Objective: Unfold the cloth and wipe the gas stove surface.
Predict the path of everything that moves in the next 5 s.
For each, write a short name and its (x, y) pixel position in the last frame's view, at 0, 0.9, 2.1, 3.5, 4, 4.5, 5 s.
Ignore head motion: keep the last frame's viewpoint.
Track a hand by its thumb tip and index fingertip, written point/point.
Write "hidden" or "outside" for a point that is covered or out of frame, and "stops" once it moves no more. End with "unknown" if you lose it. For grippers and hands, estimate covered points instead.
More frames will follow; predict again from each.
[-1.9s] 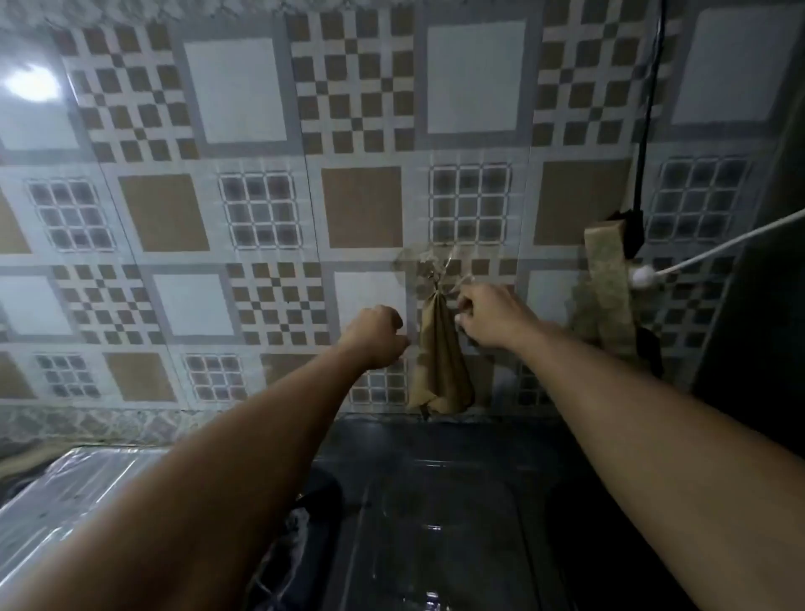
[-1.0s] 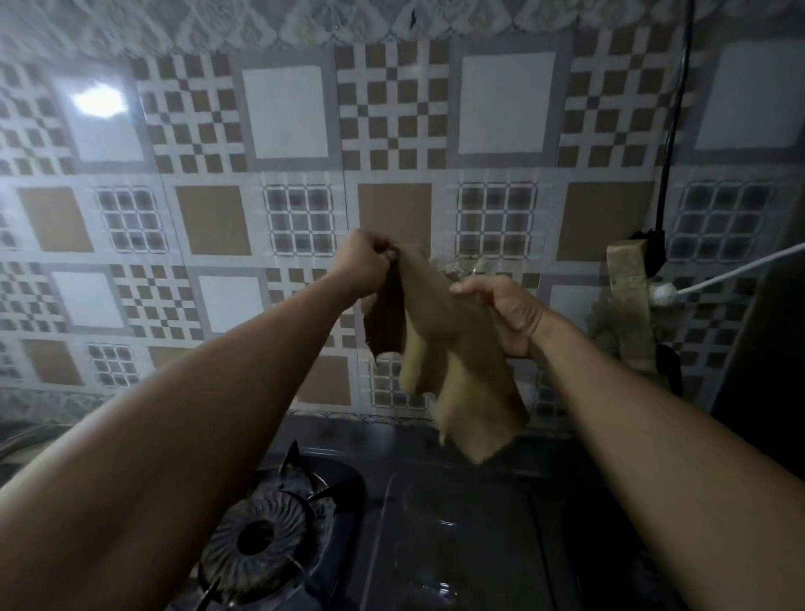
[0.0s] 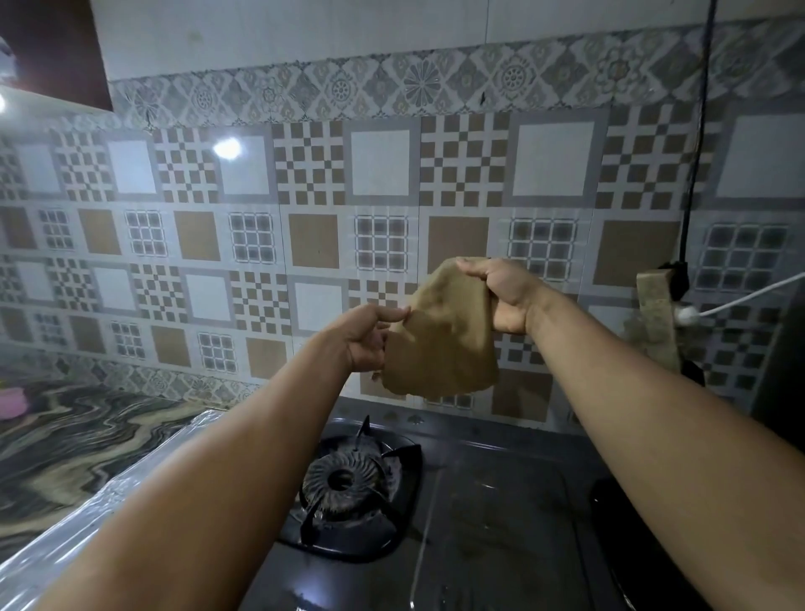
tan cleaning cloth: (441, 334) (450, 340) (458, 380) (454, 434) (382, 421) (341, 411) (346, 412)
left hand: (414, 316)/(417, 326) (399, 289)/(400, 275) (443, 335)/(450, 339) (347, 424)/(328, 403) (321, 418)/(301, 398) (304, 418)/(276, 403) (308, 419)/(281, 411)
right hand: (455, 263)/(440, 275) (490, 289)/(506, 283) (485, 300)/(458, 340) (451, 428)/(450, 407) (374, 418)/(362, 404) (330, 413)/(318, 402) (338, 416)/(324, 407)

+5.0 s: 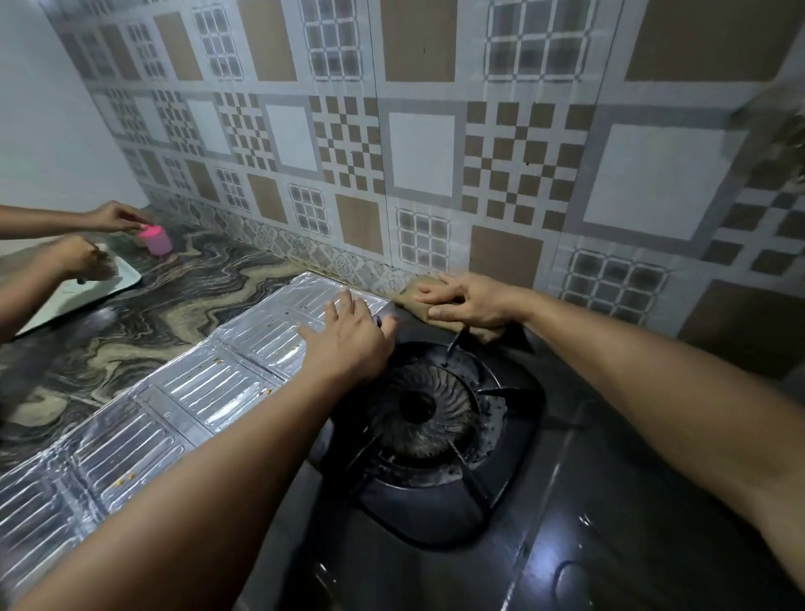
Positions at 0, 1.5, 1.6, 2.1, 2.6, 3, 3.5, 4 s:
tan cleaning cloth: (440, 311) (632, 404) (646, 405) outside outside outside outside outside
left hand: (387, 313)/(358, 295) (543, 382)/(530, 345) (546, 382)/(529, 343) (566, 390)/(556, 350) (724, 424)/(698, 366) outside/(794, 393) outside outside
right hand: (430, 314)/(413, 297) (630, 379)/(641, 349) (646, 382)/(659, 351) outside outside outside outside outside

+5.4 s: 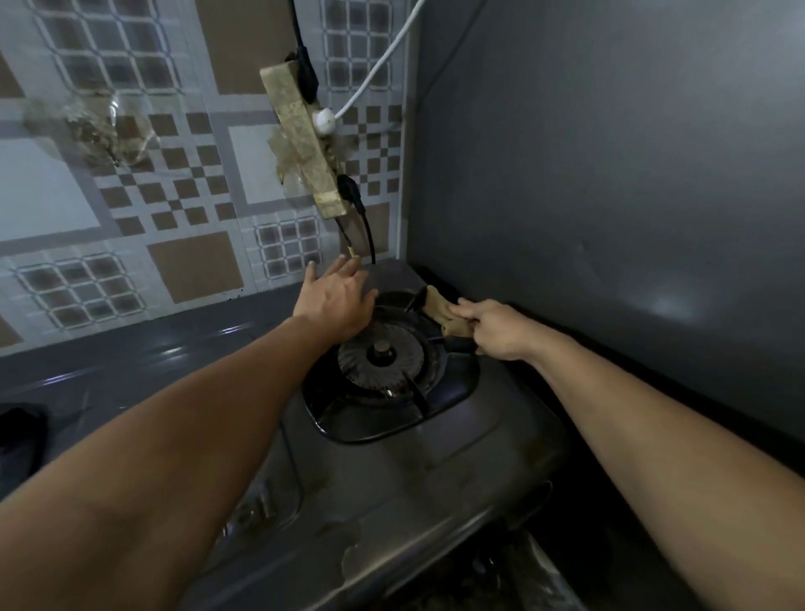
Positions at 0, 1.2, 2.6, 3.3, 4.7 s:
tan cleaning cloth: (447, 315) (502, 426) (254, 503) (217, 358) (211, 461)
left hand: (376, 288)/(367, 267) (458, 349)/(447, 321) (113, 390)/(93, 359) (14, 427)/(9, 391) (11, 427)/(9, 393)
right hand: (459, 339)/(444, 311) (517, 445)/(506, 391) (227, 543)/(268, 442) (178, 375)/(220, 330) (184, 481)/(203, 415)

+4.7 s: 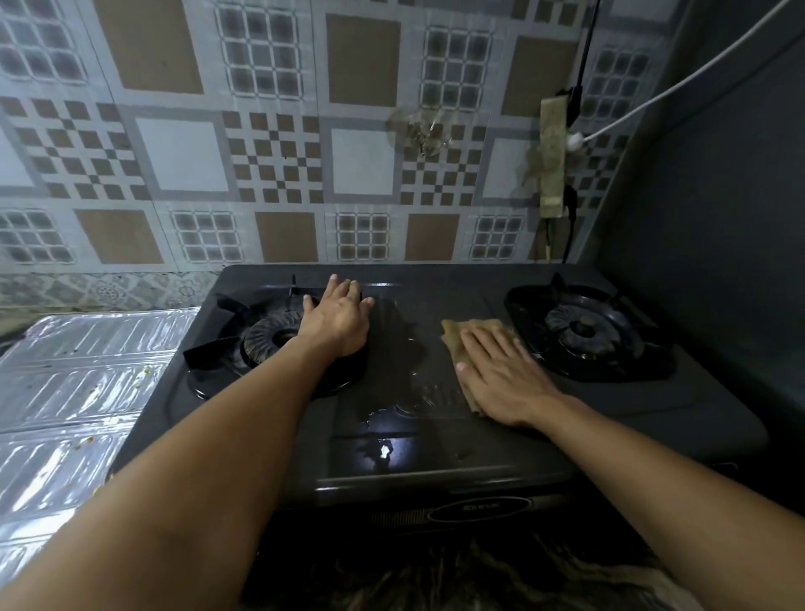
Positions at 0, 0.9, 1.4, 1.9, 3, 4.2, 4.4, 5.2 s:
tan cleaning cloth: (472, 355) (554, 400) (658, 425) (697, 414) (696, 408) (479, 434) (383, 459) (214, 454)
left hand: (367, 298)/(354, 282) (436, 320)/(434, 301) (525, 373)/(511, 366) (543, 394)/(525, 366) (547, 388)/(513, 365) (333, 360)/(324, 355) (214, 383)/(202, 378) (63, 456)/(124, 511)
right hand: (461, 359)/(465, 326) (538, 416)/(541, 378) (652, 431)/(644, 393) (702, 409)/(700, 386) (713, 390)/(715, 367) (447, 452)/(438, 384) (340, 499)/(336, 408) (148, 498)/(165, 418)

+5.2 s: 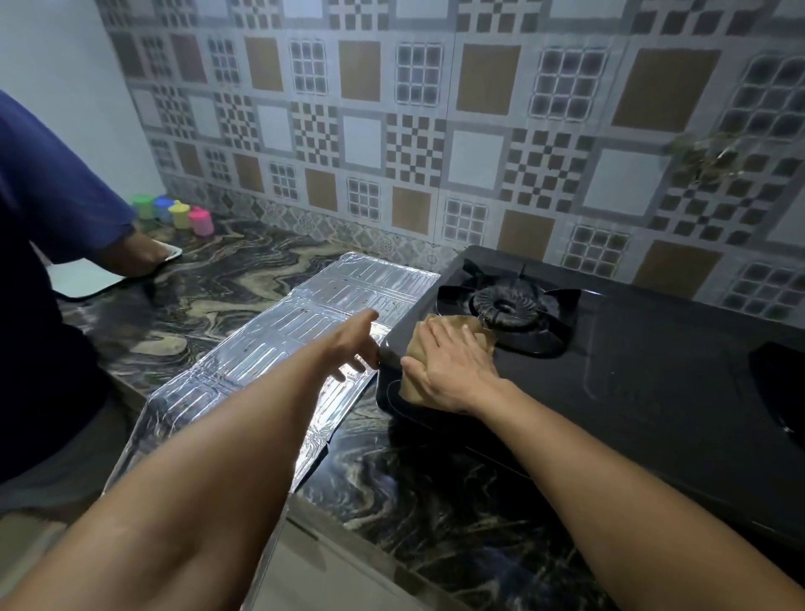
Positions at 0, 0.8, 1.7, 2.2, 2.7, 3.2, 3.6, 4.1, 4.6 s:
tan cleaning cloth: (443, 353) (454, 371) (423, 339) (428, 308) (452, 275) (504, 265) (604, 301) (593, 359) (593, 366)
left hand: (375, 314)/(383, 363) (375, 299)/(375, 334) (354, 295)/(360, 299) (372, 270)/(379, 280) (424, 269)/(425, 282) (485, 261)/(475, 243) (537, 259)/(519, 242) (563, 283)/(547, 279) (574, 289)/(555, 282)
right hand: (406, 356)/(422, 320) (429, 390)/(414, 350) (384, 335)/(389, 316) (430, 296)/(426, 288) (454, 267)/(451, 264) (492, 245)/(494, 249) (588, 276)/(584, 269) (584, 350)/(584, 313) (585, 347)/(577, 326)

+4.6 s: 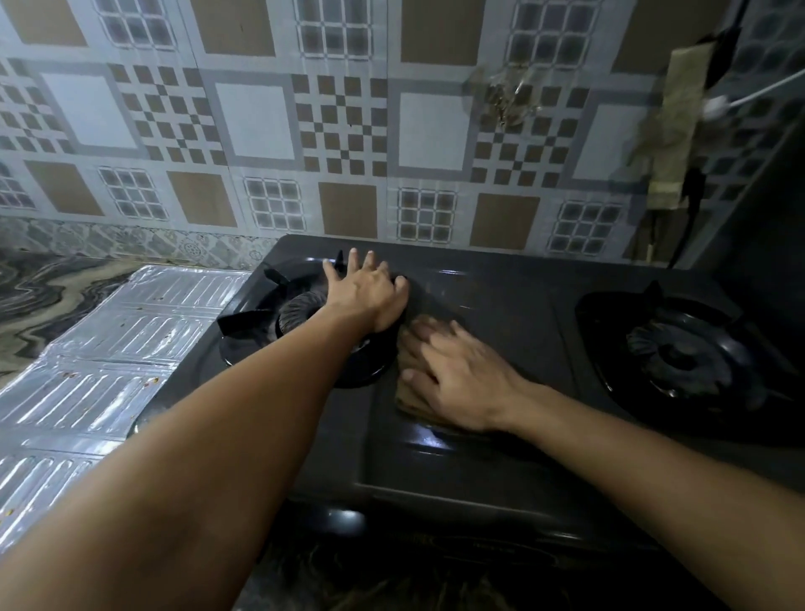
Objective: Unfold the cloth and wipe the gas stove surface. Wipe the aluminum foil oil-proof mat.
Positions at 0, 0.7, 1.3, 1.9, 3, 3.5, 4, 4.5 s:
tan cleaning cloth: (425, 378) (483, 295) (519, 285) (622, 284) (782, 370) outside (490, 450) (211, 429)
left hand: (398, 277)/(382, 268) (411, 277)/(399, 264) (452, 278)/(424, 253) (583, 302)/(555, 272) (673, 321)/(614, 282) (650, 372)/(611, 344) (374, 354)/(359, 334) (103, 382)/(118, 384)
right hand: (407, 363)/(405, 327) (485, 283)/(498, 270) (505, 262)/(507, 254) (611, 267)/(648, 268) outside outside (467, 471)/(483, 451) (173, 456)/(225, 420)

